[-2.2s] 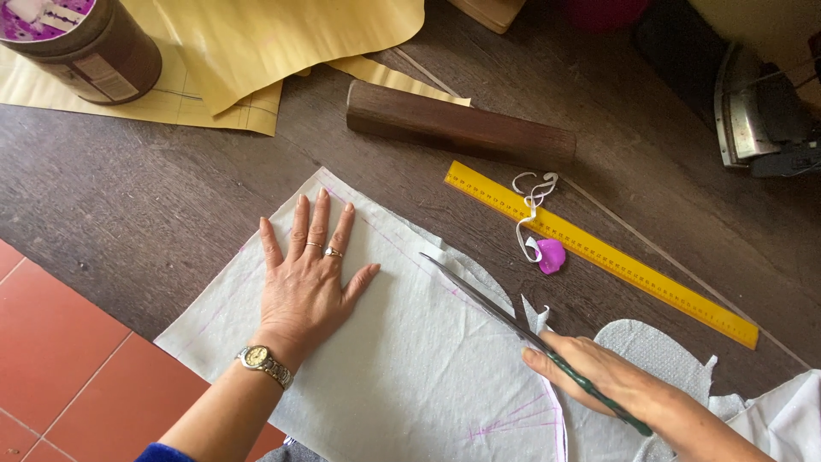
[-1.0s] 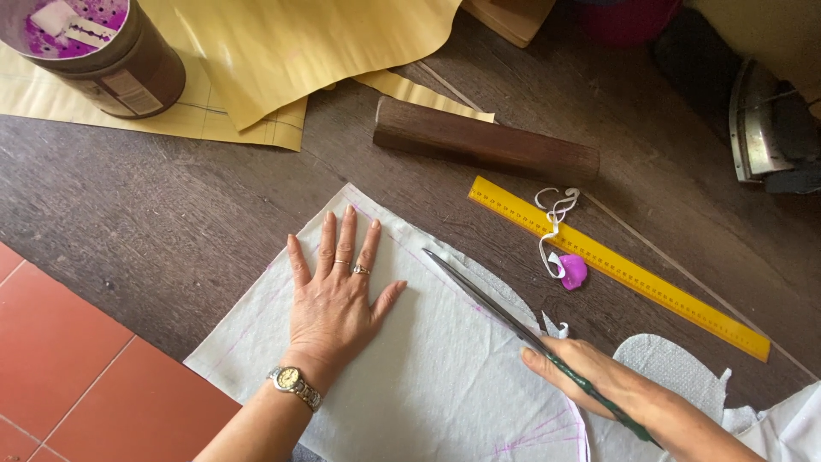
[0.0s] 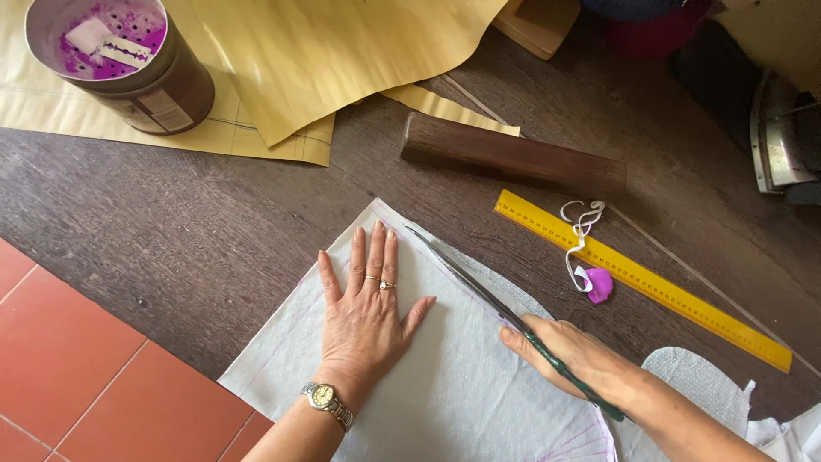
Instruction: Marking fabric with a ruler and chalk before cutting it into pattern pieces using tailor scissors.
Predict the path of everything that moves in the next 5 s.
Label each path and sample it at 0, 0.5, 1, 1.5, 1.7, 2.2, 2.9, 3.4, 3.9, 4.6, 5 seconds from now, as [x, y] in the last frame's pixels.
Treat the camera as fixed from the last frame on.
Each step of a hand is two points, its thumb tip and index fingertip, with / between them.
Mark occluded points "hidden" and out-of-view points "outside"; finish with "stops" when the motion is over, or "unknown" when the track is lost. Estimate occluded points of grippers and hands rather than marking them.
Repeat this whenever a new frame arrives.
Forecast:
green-handled tailor scissors: [516, 322] [514, 316] [495, 302] [503, 298] [496, 295] [485, 288] [711, 388] [768, 412] [796, 430] outside outside
white chalk-marked fabric piece: [426, 370] [430, 369] [431, 367] [432, 365] [431, 365] [431, 365] [411, 379] [401, 356] stops
crumpled white leftover fabric: [738, 430] [738, 430] [738, 430] [738, 430] [738, 430] [738, 430] outside outside outside outside outside
white fabric offcut strip: [498, 282] [498, 282] [498, 282] [498, 282] [498, 282] [498, 282] [498, 282] [456, 275] [569, 208] [641, 197] [641, 197]
left hand: [434, 299]/[390, 232] [434, 297]/[390, 231] [434, 296]/[390, 230] [435, 297]/[391, 231] [435, 295]/[391, 229] [433, 294]/[389, 228] [437, 299]/[395, 234] [510, 295]/[505, 280] [631, 200]/[637, 198] [546, 394]/[561, 332] [568, 297]/[567, 283]
right hand: [501, 334]/[529, 356] [500, 327]/[532, 345] [479, 307]/[518, 326] [491, 317]/[532, 331] [483, 308]/[529, 320] [462, 292]/[499, 315] [677, 407]/[711, 409] [745, 444]/[770, 414] [773, 460]/[794, 421] [557, 414]/[577, 366] [727, 327]/[731, 319]

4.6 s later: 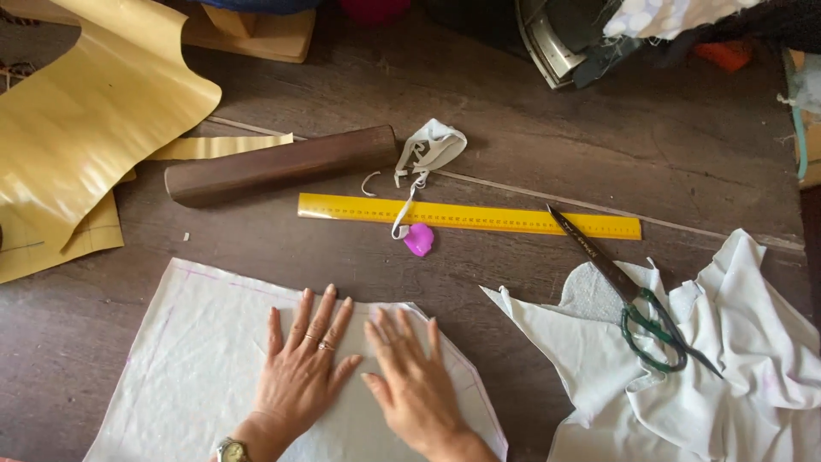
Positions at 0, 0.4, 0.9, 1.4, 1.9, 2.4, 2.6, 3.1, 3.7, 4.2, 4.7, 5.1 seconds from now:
green-handled tailor scissors: [631, 295] [631, 295] [618, 275] [668, 278] [673, 293] [673, 293] [673, 293] [673, 293] [673, 293] [673, 293] hidden hidden
yellow ruler: [470, 217] [470, 217] [470, 217] [470, 217] [474, 217] [463, 238] [463, 233] [406, 170] [283, 222] [115, 336] outside [196, 428]
purple tailor's chalk: [418, 239] [418, 239] [418, 239] [418, 239] [422, 234] [482, 236] [541, 252] [620, 311] [287, 404] [270, 316] [202, 314] [157, 231]
thin curly white fabric trimming: [407, 205] [407, 205] [408, 215] [417, 178] stops
left hand: [361, 357]/[347, 299] [362, 264]/[361, 251] [425, 161]/[415, 167] [380, 180]/[384, 164] [413, 220]/[408, 194] [417, 229]/[411, 210] [428, 248]/[428, 217] [343, 196]/[325, 206] [218, 358]/[223, 353] [139, 428]/[127, 441] [142, 455]/[130, 397] [179, 445]/[153, 403]
right hand: [365, 372]/[367, 323] [531, 226]/[533, 217] [614, 289]/[629, 273] [665, 285]/[679, 277] [428, 241]/[442, 226] [484, 236]/[488, 227] [544, 253]/[548, 246] [616, 319]/[615, 307] [250, 422]/[263, 413] [236, 339]/[246, 324] [162, 331]/[173, 325] [116, 241]/[120, 240]

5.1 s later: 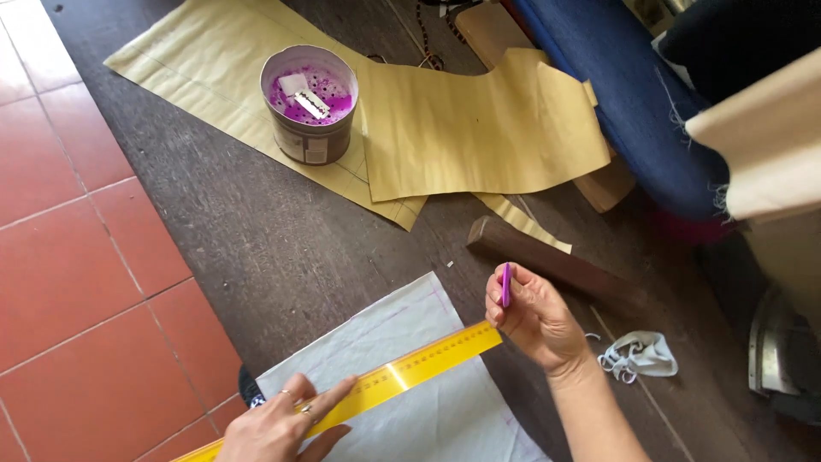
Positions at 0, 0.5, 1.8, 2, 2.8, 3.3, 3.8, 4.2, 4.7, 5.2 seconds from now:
yellow ruler: [328, 407] [317, 404] [298, 398] [294, 400] [286, 404] [272, 409] [265, 412] [263, 413] [244, 437] [237, 445]
purple tailor's chalk: [507, 285] [509, 270] [468, 247] [458, 249] [447, 252] [406, 269] [378, 296] [452, 261] [416, 261] [396, 267]
white chalk-marked fabric piece: [410, 411] [410, 411] [410, 411] [410, 411] [410, 411] [413, 401] [411, 401] [406, 399] stops
left hand: [342, 430]/[352, 376] [338, 416]/[344, 367] [335, 400]/[338, 353] [334, 399]/[337, 354] [332, 399]/[336, 352] [333, 393]/[335, 350] [333, 393]/[334, 349] [331, 395]/[333, 350] [282, 432]/[289, 384] [278, 436]/[285, 386]
right hand: [511, 288]/[501, 282] [512, 268]/[505, 265] [467, 253]/[462, 242] [457, 255]/[450, 246] [446, 257]/[441, 248] [404, 270]/[403, 267] [382, 306]/[379, 303] [454, 266]/[448, 266] [421, 263]/[413, 263] [394, 271]/[392, 269]

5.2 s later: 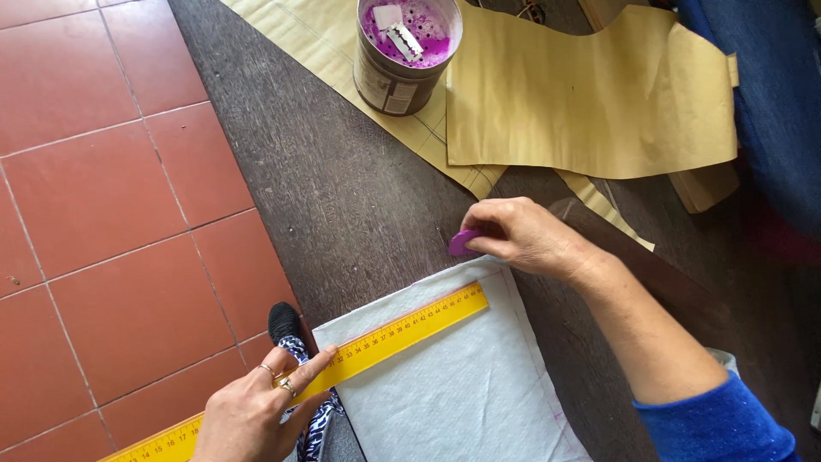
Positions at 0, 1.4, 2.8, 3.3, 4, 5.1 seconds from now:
yellow ruler: [280, 395] [253, 415] [225, 418] [235, 416] [250, 410] [327, 404]
purple tailor's chalk: [463, 243] [453, 249] [376, 282] [318, 329] [437, 260] [643, 436]
white chalk-marked fabric piece: [449, 379] [445, 389] [448, 398] [434, 408] [442, 400] [452, 412]
left hand: [320, 395]/[332, 347] [297, 418]/[306, 368] [290, 414]/[296, 365] [292, 412]/[297, 363] [287, 416]/[299, 365] [355, 434]/[382, 387]
right hand: [464, 248]/[462, 245] [457, 255]/[454, 249] [376, 288]/[381, 282] [321, 334]/[322, 325] [442, 274]/[443, 273] [643, 444]/[634, 431]

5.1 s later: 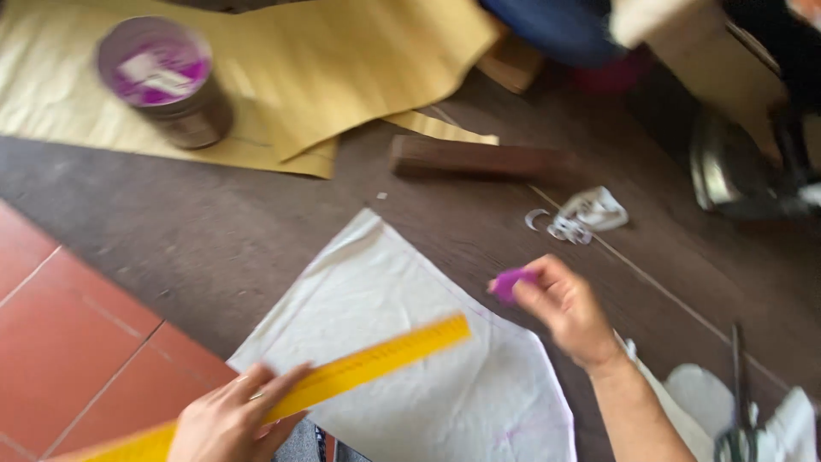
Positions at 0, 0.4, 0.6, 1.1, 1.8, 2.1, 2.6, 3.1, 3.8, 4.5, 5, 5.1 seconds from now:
yellow ruler: [263, 403] [356, 382] [407, 398] [452, 395] [414, 406] [450, 457] outside outside outside outside stops
purple tailor's chalk: [512, 284] [536, 441] [579, 458] outside outside [619, 447] [626, 444] stops
left hand: [304, 414]/[307, 365] [434, 430]/[461, 391] [467, 446]/[491, 408] outside/[523, 453] [455, 455]/[479, 418] outside/[462, 425] outside/[486, 457] outside/[495, 454] outside/[494, 459] outside stops
right hand: [513, 290]/[506, 284] [536, 443]/[538, 443] outside outside outside [624, 452]/[616, 443] [628, 450]/[620, 440] stops

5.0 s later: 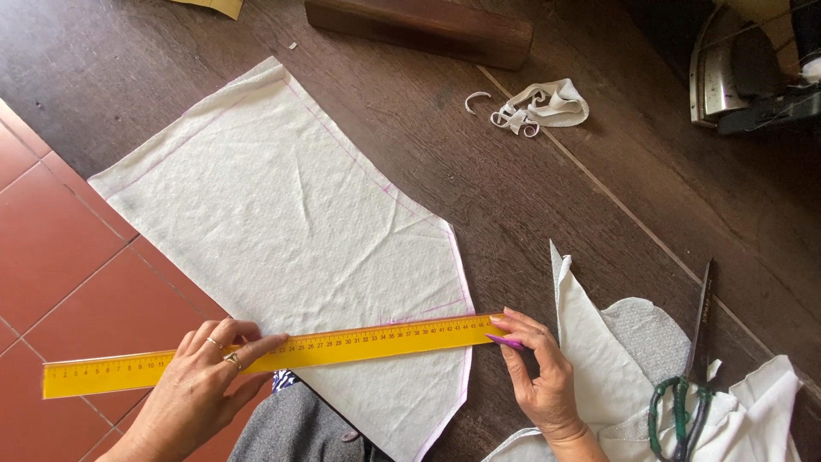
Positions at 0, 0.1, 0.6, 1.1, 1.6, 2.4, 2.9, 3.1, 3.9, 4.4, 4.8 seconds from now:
purple tailor's chalk: [505, 341] [506, 341] [504, 343] [505, 342] [503, 342] [500, 341] [499, 284] [412, 203] [383, 263] [373, 285] [365, 292]
white chalk-marked fabric piece: [290, 244] [290, 244] [290, 244] [290, 244] [290, 244] [290, 244] [290, 244] [290, 244] [287, 275] [294, 271] [299, 271]
left hand: [271, 377]/[283, 337] [270, 377]/[283, 337] [270, 377]/[283, 338] [271, 378]/[284, 337] [269, 377]/[283, 336] [423, 398]/[426, 346] [416, 391]/[429, 354] [417, 389]/[429, 352] [419, 387]/[429, 356] stops
right hand: [505, 346]/[501, 338] [505, 346]/[501, 338] [505, 347]/[502, 340] [503, 347]/[500, 339] [504, 346]/[499, 339] [500, 344]/[496, 336] [496, 295]/[492, 280] [409, 207]/[412, 204] [386, 263]/[387, 263] [378, 290]/[367, 293] [376, 297]/[371, 305]

